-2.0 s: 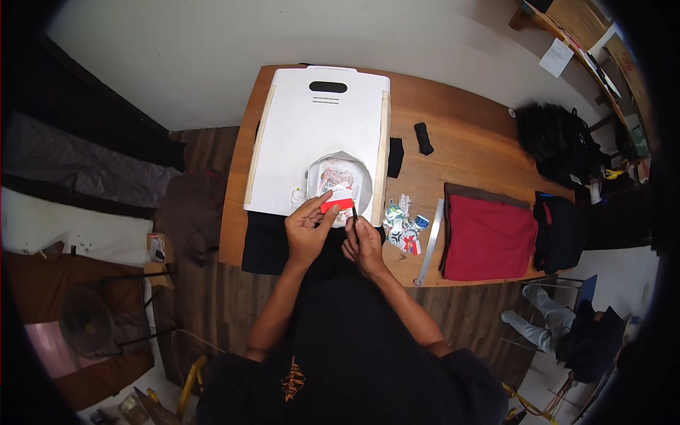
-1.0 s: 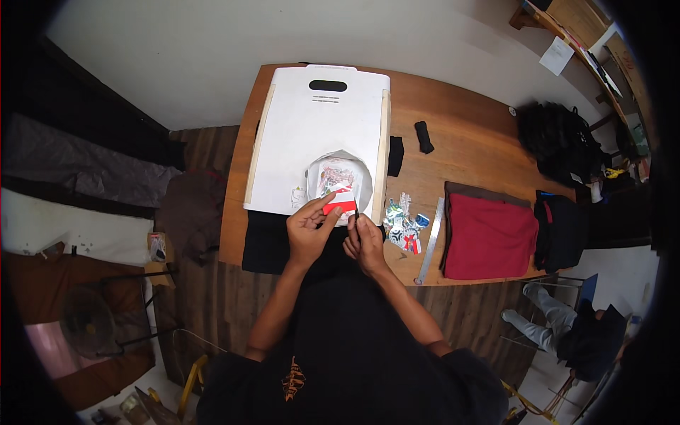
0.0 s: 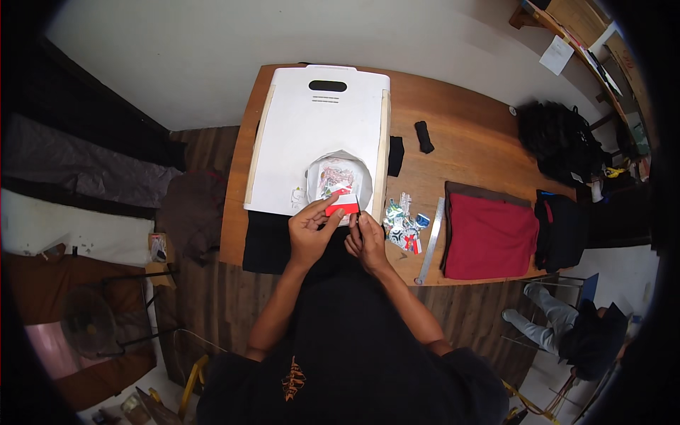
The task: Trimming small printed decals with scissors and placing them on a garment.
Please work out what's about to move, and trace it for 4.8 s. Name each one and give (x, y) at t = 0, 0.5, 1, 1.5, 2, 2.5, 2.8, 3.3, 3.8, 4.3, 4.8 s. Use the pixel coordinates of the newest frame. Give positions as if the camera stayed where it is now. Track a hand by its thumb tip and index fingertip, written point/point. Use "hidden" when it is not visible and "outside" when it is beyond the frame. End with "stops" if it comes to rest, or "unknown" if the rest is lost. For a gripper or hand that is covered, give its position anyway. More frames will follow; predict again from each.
red and white flag decal: (342, 205) (342, 205) (342, 205) (342, 206) (337, 206) (339, 205) (339, 198) (336, 193) stops
small black thread snips: hidden hidden (360, 212) (360, 211) (374, 197) (360, 212) (360, 206) (353, 215) stops

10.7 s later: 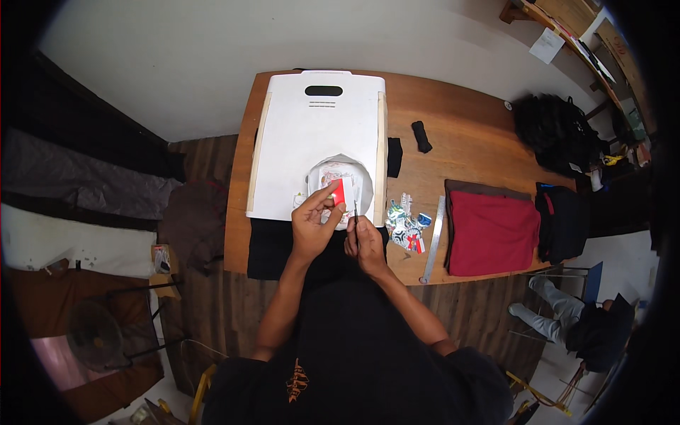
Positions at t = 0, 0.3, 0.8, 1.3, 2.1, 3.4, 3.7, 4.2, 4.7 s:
red and white flag decal: (343, 195) (343, 196) (346, 199) (346, 199) (347, 202) (349, 205) stops
left hand: (339, 204)/(333, 178) (339, 205)/(333, 178) (339, 211)/(334, 185) (339, 210)/(333, 185) (339, 213)/(333, 188) (341, 216)/(336, 190) stops

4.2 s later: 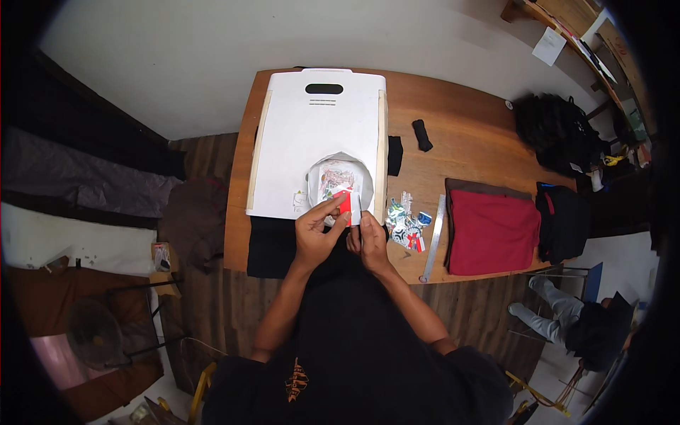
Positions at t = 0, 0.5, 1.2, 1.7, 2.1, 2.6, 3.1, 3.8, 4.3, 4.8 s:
left hand: (342, 215)/(338, 192) (343, 216)/(338, 193) (342, 218)/(337, 195) (341, 218)/(335, 195) (343, 220)/(337, 197) (340, 217)/(335, 195) (339, 218)/(334, 195) (339, 219)/(335, 196) (332, 210)/(324, 188) unknown

